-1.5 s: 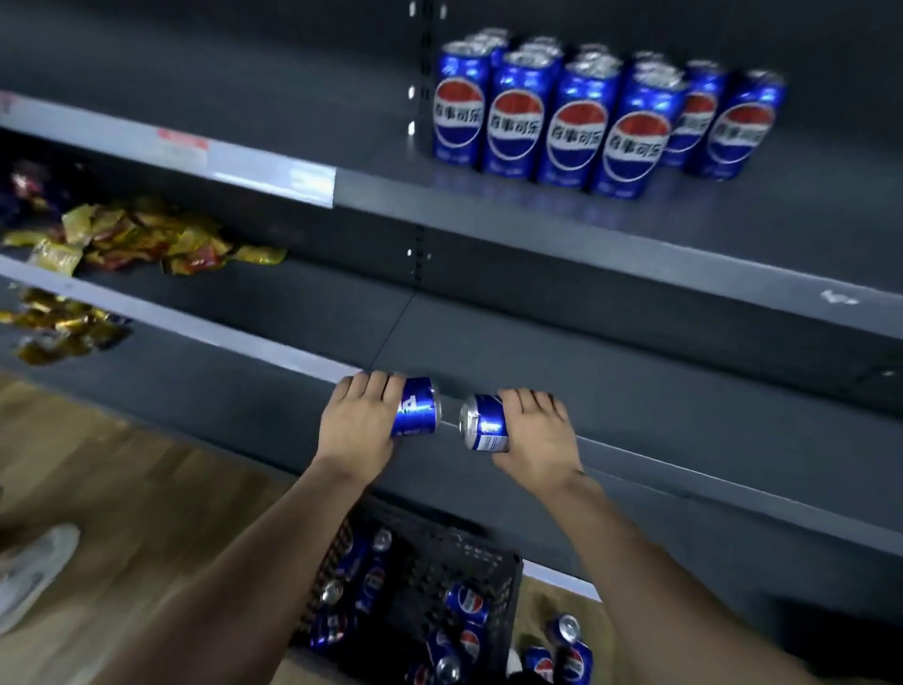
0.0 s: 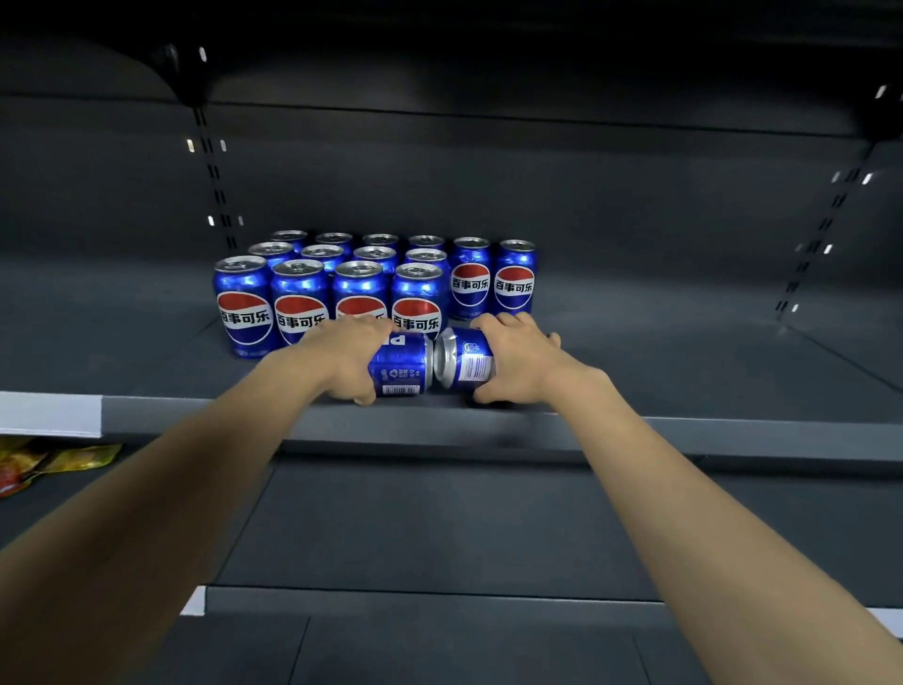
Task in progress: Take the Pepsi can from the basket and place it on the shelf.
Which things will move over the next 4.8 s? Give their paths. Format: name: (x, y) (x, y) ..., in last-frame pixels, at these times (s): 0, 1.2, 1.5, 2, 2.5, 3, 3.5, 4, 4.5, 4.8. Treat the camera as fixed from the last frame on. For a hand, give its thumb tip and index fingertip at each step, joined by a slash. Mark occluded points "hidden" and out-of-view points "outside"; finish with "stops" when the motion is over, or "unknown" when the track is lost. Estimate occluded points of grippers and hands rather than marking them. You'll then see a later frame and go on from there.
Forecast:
blue Pepsi can: (391, 364) (387, 367) (387, 363) (359, 364) (358, 363) (357, 361) (385, 361) stops
blue Pepsi can: (476, 359) (482, 366) (486, 366) (489, 367) (481, 337) (485, 325) (486, 313) (475, 293) stops
left hand: (367, 396)/(391, 323) (418, 389)/(404, 323) (454, 382)/(428, 308) (469, 397)/(450, 328) (471, 396)/(446, 320) (468, 386)/(451, 318) (448, 364)/(428, 302) (419, 374)/(406, 320) (409, 378)/(399, 314) (399, 383)/(384, 315)
right hand: (471, 393)/(471, 323) (521, 389)/(496, 304) (532, 363)/(520, 320) (491, 301)/(515, 329) (469, 297)/(484, 301) (466, 317)/(472, 272) (468, 340)/(502, 314) (461, 315)/(488, 298) (462, 314)/(490, 296) (457, 318)/(503, 298)

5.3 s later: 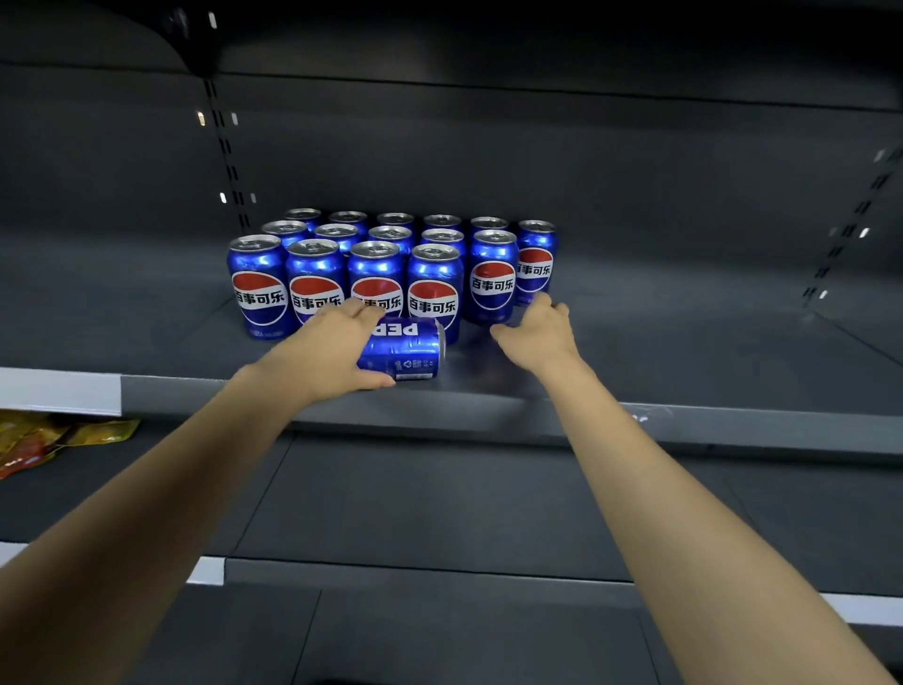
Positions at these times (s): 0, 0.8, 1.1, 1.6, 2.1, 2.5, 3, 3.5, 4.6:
blue Pepsi can: (395, 349) (491, 341) (493, 334) (517, 325) (534, 312) (546, 277) (539, 283) (540, 279) (546, 281)
left hand: (395, 379)/(385, 302) (475, 322)/(494, 331) (488, 351)/(531, 281) (557, 309)/(523, 263) (541, 299)/(520, 245) (513, 266)/(503, 223) (502, 274)/(492, 235) (526, 289)/(518, 233) outside
right hand: (496, 324)/(528, 300) (481, 389)/(488, 329) (477, 369)/(488, 323) (489, 361)/(541, 312) (520, 342)/(550, 301) (527, 302)/(563, 273) (520, 306)/(555, 283) (525, 309)/(597, 265) outside/(409, 674)

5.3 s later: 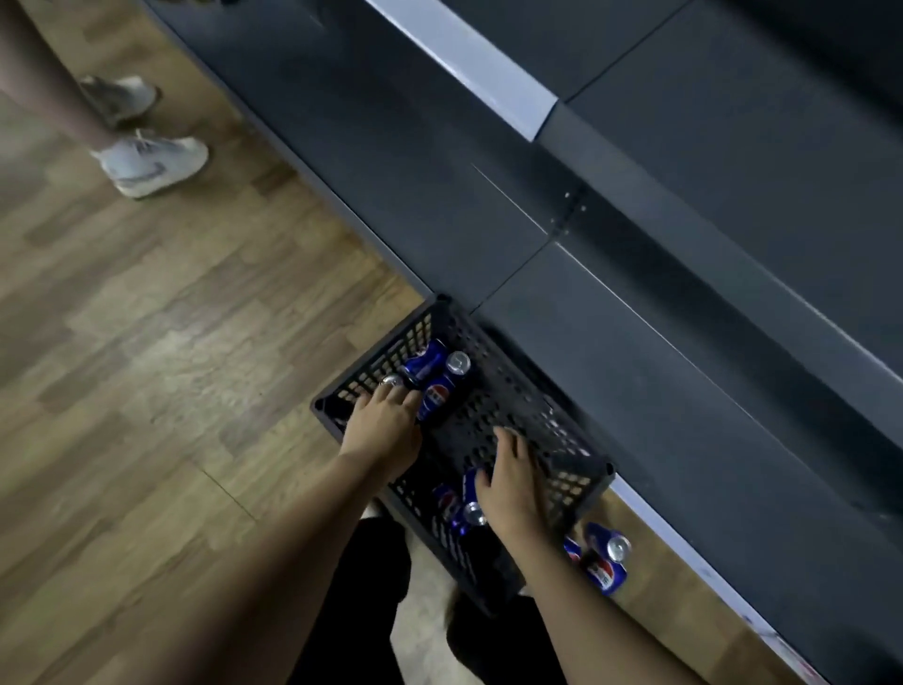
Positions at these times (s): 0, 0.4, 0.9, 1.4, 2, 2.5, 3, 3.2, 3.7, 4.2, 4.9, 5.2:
blue Pepsi can: (394, 390) (394, 388) (393, 387) (390, 388) (388, 394) (387, 378) (672, 324) hidden hidden hidden hidden hidden
blue Pepsi can: (457, 369) (457, 369) (460, 366) (462, 364) (462, 379) (492, 396) (720, 410) outside hidden hidden hidden hidden
left hand: (419, 415)/(421, 381) (413, 404)/(417, 376) (414, 396)/(418, 375) (389, 383)/(403, 381) (398, 401)/(402, 376) (414, 340)/(438, 348) (641, 345)/(688, 242) unknown
right hand: (481, 462)/(495, 420) (446, 402)/(445, 370) (446, 376)/(434, 353) (454, 374)/(441, 350) (462, 384)/(453, 364) (502, 397)/(480, 370) (764, 477)/(746, 330) outside unknown

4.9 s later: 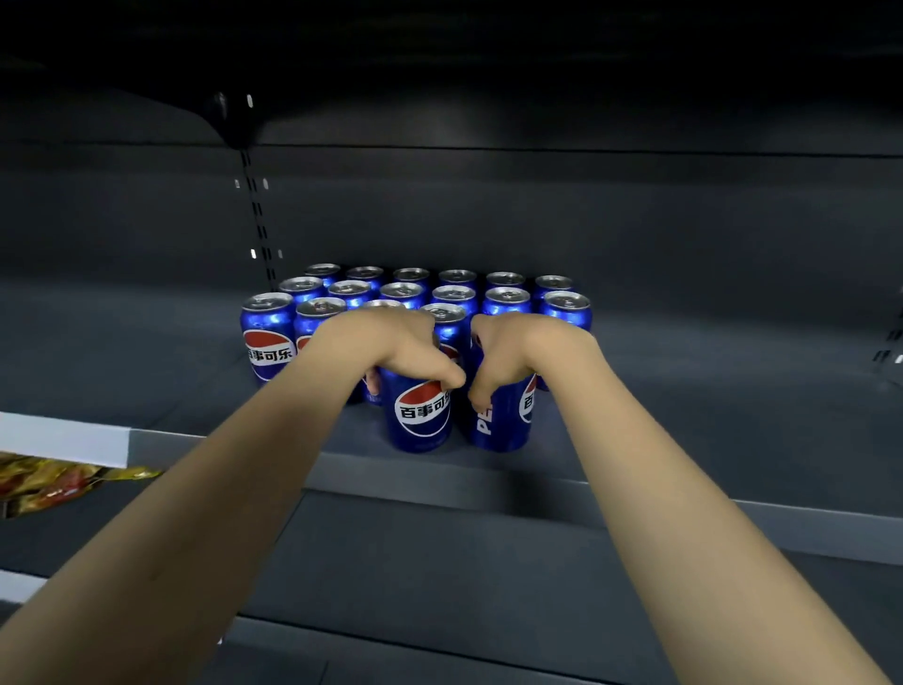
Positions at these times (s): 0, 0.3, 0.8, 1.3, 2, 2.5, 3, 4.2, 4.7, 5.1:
blue Pepsi can: (419, 400) (418, 399) (421, 393) (415, 396) (492, 368) (497, 370) (495, 365) (493, 365) (495, 362) (506, 364)
blue Pepsi can: (502, 400) (501, 398) (498, 387) (498, 388) (568, 369) (569, 371) (567, 374) (552, 368) (554, 366) (564, 368)
left hand: (450, 385)/(427, 358) (452, 387)/(426, 346) (453, 381)/(435, 340) (469, 378)/(450, 306) (543, 376)/(535, 305) (541, 379)/(539, 321) (541, 374)/(524, 318) (528, 364)/(524, 298) (520, 362)/(514, 295) (516, 378)/(503, 293)
right hand: (478, 410)/(479, 353) (477, 406)/(474, 341) (454, 389)/(486, 319) (473, 387)/(461, 321) (541, 350)/(551, 296) (548, 352)/(566, 320) (534, 352)/(561, 331) (553, 387)/(575, 316) (547, 379)/(578, 306) (531, 396)/(572, 310)

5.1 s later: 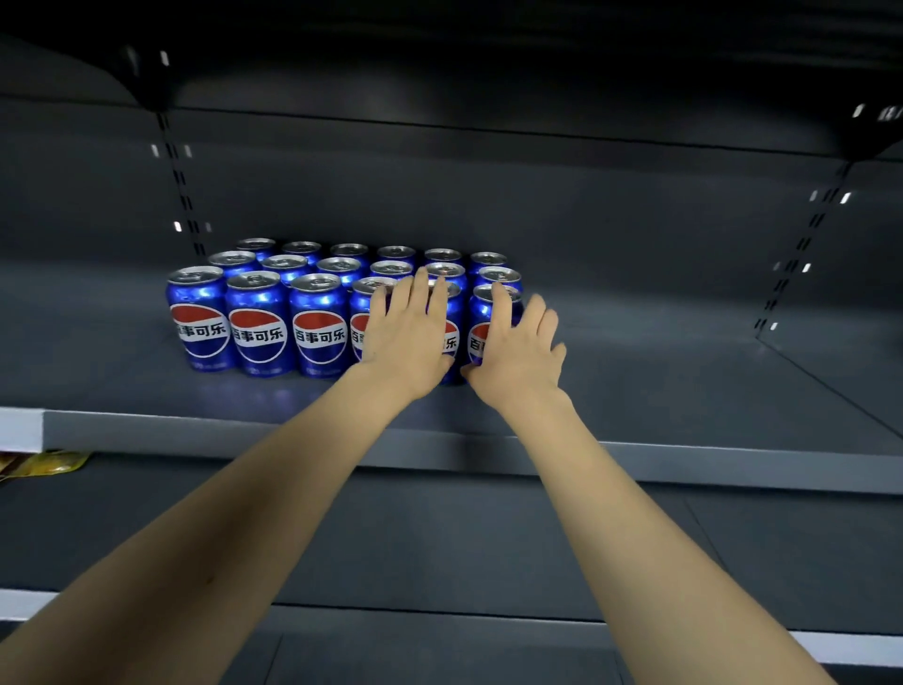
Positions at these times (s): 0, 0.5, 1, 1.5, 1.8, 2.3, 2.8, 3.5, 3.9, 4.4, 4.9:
left hand: (452, 347)/(438, 267) (307, 460)/(324, 394) outside outside outside outside outside outside outside outside outside
right hand: (466, 363)/(502, 283) (337, 427)/(364, 353) outside outside outside outside outside outside outside outside outside

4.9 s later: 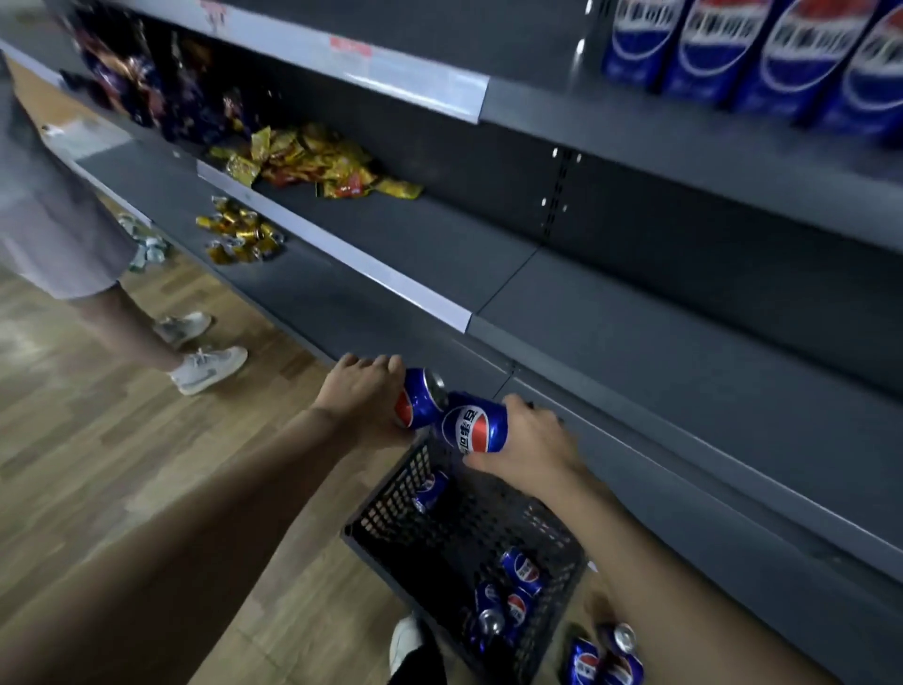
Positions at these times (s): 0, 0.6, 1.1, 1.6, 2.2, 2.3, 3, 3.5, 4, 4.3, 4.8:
blue Pepsi can: (409, 398) (558, 90) outside outside outside outside (622, 2) (620, 8) (619, 16) stops
blue Pepsi can: (477, 427) (689, 153) outside outside outside outside (717, 18) (703, 18) (701, 18) (699, 21) (698, 26)
left hand: (425, 427)/(407, 370) (602, 166)/(537, 97) (748, 13)/outside outside (671, 16)/outside (668, 21)/outside (625, 83)/(596, 40) (625, 84)/(596, 42) (621, 90)/(593, 42) (614, 98)/(578, 36) (614, 91)/(594, 43)
right hand: (456, 459)/(496, 417) (624, 191)/(729, 50) (801, 3)/outside outside (699, 11)/outside (696, 24)/outside (655, 90)/(726, 55) (648, 89)/(711, 60) (646, 89)/(707, 61) (632, 101)/(710, 65) (641, 100)/(687, 90)

